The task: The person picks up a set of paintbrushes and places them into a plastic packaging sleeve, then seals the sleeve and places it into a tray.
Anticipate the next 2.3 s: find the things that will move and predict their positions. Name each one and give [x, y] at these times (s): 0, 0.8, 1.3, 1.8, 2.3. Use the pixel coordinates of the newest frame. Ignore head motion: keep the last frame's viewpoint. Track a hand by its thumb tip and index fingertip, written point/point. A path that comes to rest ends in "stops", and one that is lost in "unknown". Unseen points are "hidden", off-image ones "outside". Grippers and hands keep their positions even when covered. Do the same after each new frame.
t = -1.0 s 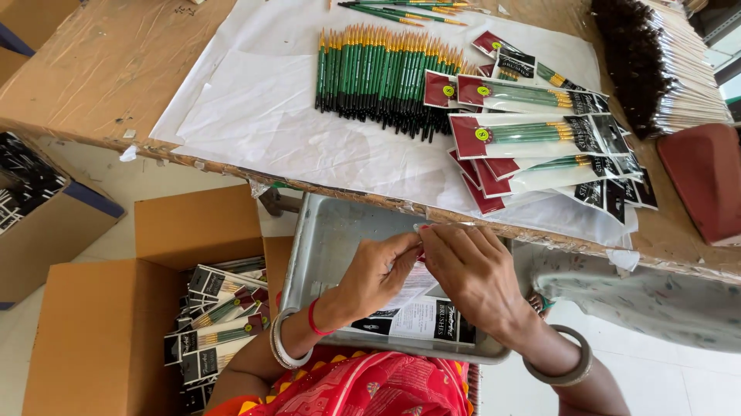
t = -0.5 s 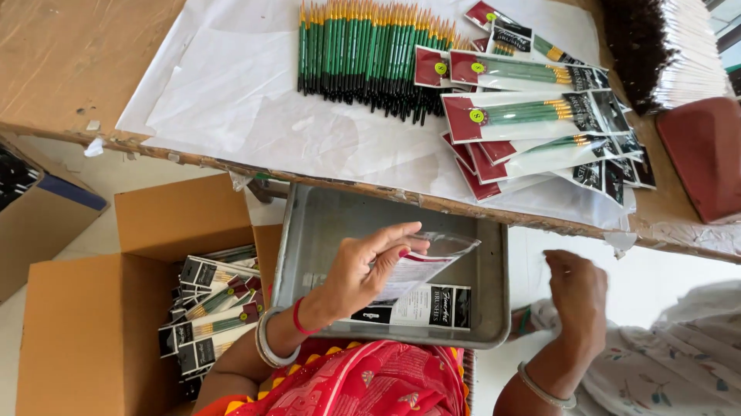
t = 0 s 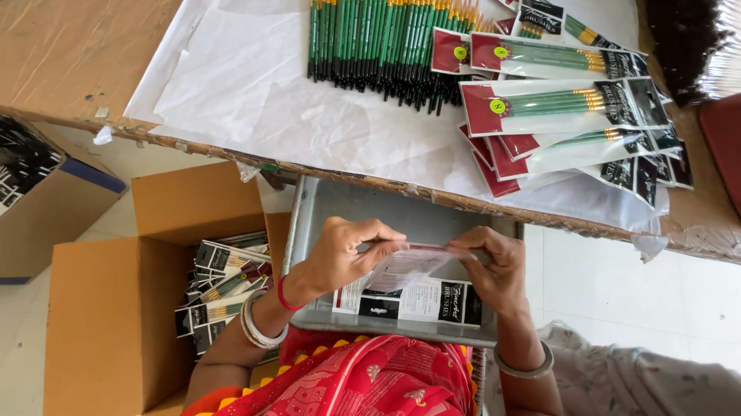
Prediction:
clear maroon-and-black sleeve of green paintbrushes: [403, 272] [391, 275] [540, 114] stops
empty printed plastic sleeve with black header: [411, 299] [411, 299] [405, 303] [424, 271] [418, 257]
left hand: [398, 243]/[400, 237] [375, 261]/[375, 260] [338, 285]/[347, 268] [395, 251]/[398, 230] [426, 232]/[439, 216]
right hand: [455, 245]/[457, 244] [414, 280]/[416, 256] [559, 209]/[558, 196] [415, 285]/[418, 264] [456, 228]/[463, 217]

